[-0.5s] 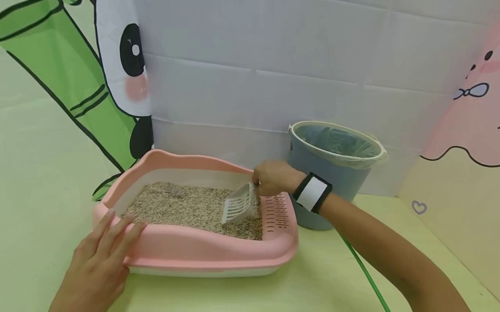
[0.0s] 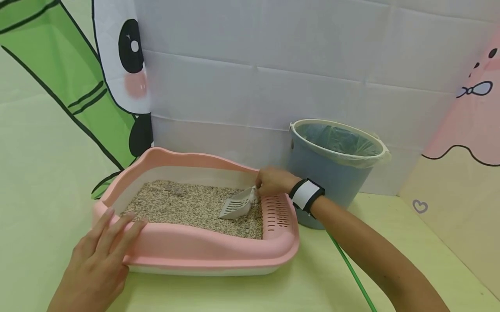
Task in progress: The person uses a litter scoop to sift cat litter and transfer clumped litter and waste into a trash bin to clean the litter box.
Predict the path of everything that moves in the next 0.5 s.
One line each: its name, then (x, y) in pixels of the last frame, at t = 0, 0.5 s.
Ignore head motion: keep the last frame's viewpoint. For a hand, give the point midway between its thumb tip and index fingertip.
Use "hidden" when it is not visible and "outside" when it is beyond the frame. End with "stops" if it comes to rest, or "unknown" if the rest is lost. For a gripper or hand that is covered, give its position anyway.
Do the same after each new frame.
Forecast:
white slotted litter scoop: (238, 204) (216, 198)
right hand: (249, 194) (226, 192)

